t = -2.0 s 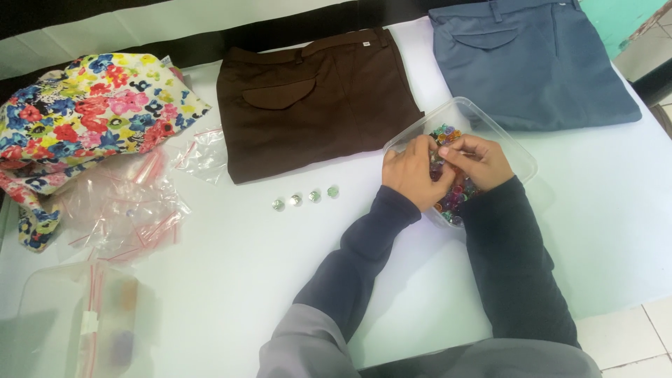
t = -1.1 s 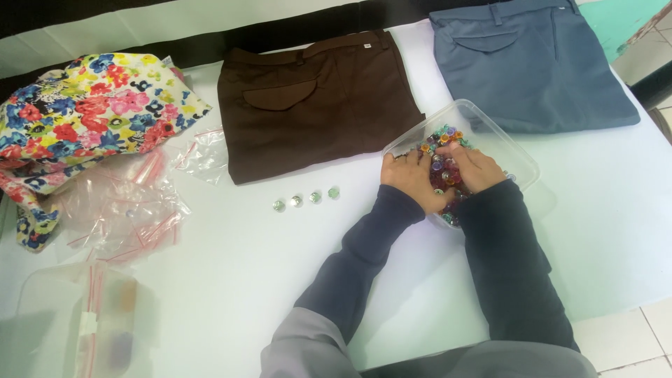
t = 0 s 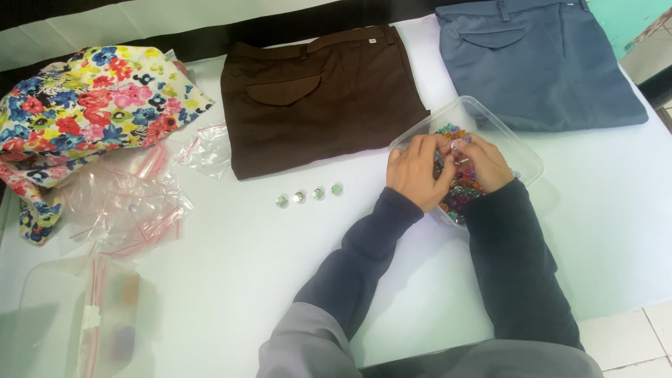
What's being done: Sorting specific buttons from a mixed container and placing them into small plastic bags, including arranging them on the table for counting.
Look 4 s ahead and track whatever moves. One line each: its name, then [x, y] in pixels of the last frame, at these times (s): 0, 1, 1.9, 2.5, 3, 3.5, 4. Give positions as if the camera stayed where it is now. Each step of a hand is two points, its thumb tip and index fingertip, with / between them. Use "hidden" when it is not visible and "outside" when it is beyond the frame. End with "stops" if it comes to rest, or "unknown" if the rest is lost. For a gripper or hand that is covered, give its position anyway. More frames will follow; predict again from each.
shiny pale green button: [457, 145] [435, 153] [359, 195] [355, 184] stops
left hand: [450, 161]/[441, 147] [426, 163]/[431, 153] [346, 203]/[337, 185] [342, 194]/[334, 187] [344, 196]/[333, 183] [373, 210]/[363, 186] [447, 187]/[438, 180]
right hand: [453, 139]/[449, 150] [436, 155]/[437, 149] [360, 193]/[363, 192] [355, 184]/[359, 182] [357, 183]/[357, 177] [385, 180]/[384, 182] [451, 149]/[449, 142]

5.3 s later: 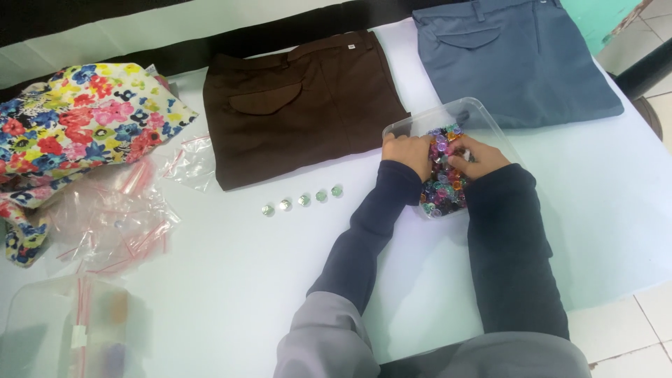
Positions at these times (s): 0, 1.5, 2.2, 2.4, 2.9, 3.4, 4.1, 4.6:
shiny pale green button: hidden hidden hidden hidden hidden hidden [450, 150] [441, 136]
left hand: [427, 161]/[426, 144] [434, 136]/[429, 143] [438, 173]/[428, 142] [433, 171]/[425, 151] [435, 148]/[424, 143] [429, 143]/[433, 121] [446, 156]/[447, 144] [441, 142]/[436, 137]
right hand: [446, 162]/[449, 152] [452, 156]/[446, 131] [464, 139]/[452, 122] [462, 134]/[452, 129] [433, 190]/[437, 147] [441, 147]/[442, 146] [449, 136]/[433, 137] [444, 136]/[443, 131]

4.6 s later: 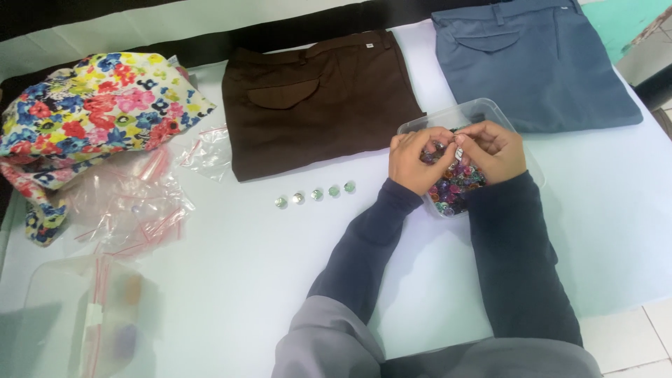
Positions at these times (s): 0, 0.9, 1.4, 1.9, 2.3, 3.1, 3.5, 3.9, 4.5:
shiny pale green button: [455, 138] [339, 217] [337, 212] [330, 210] stops
left hand: [454, 144]/[450, 138] [338, 221]/[336, 216] [338, 217]/[334, 210] [335, 218]/[331, 204] [347, 226]/[336, 210] [462, 177]/[458, 176] [454, 184]/[450, 163] [458, 193]/[447, 166] [452, 187]/[448, 166]
right hand: [458, 138]/[457, 133] [349, 223]/[342, 213] [346, 226]/[341, 214] [342, 229]/[338, 212] [358, 209]/[350, 199] [453, 171]/[451, 138] [459, 166]/[453, 147] [455, 190]/[454, 151] [463, 180]/[459, 151]

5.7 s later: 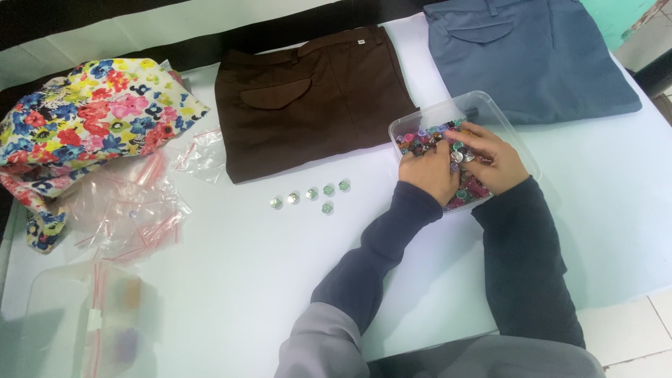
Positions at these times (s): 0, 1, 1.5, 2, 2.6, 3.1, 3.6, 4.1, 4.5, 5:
shiny pale green button: hidden [465, 153] [468, 149] [430, 153] [345, 231] [311, 219] [310, 214] stops
left hand: [453, 169]/[445, 156] [458, 168]/[453, 135] [464, 159]/[469, 149] [422, 165]/[426, 156] [341, 234]/[338, 236] [304, 223]/[305, 220] [302, 215]/[302, 211] [305, 218]/[300, 213] [304, 217]/[299, 210] [306, 217]/[299, 207]
right hand: [466, 161]/[452, 131] [469, 157]/[463, 149] [476, 149]/[467, 146] [434, 152]/[432, 148] [349, 230]/[347, 229] [329, 210]/[327, 203] [328, 213]/[330, 208] stops

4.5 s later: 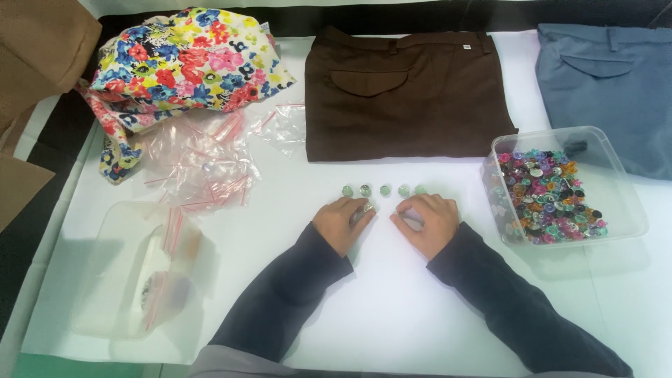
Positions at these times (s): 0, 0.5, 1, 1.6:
left hand: [371, 212]/[365, 203] [373, 212]/[364, 201] [363, 231]/[350, 223] [235, 220]/[222, 201]
right hand: [394, 216]/[399, 212] [395, 215]/[397, 211] [371, 240]/[370, 231] [260, 224]/[250, 216]

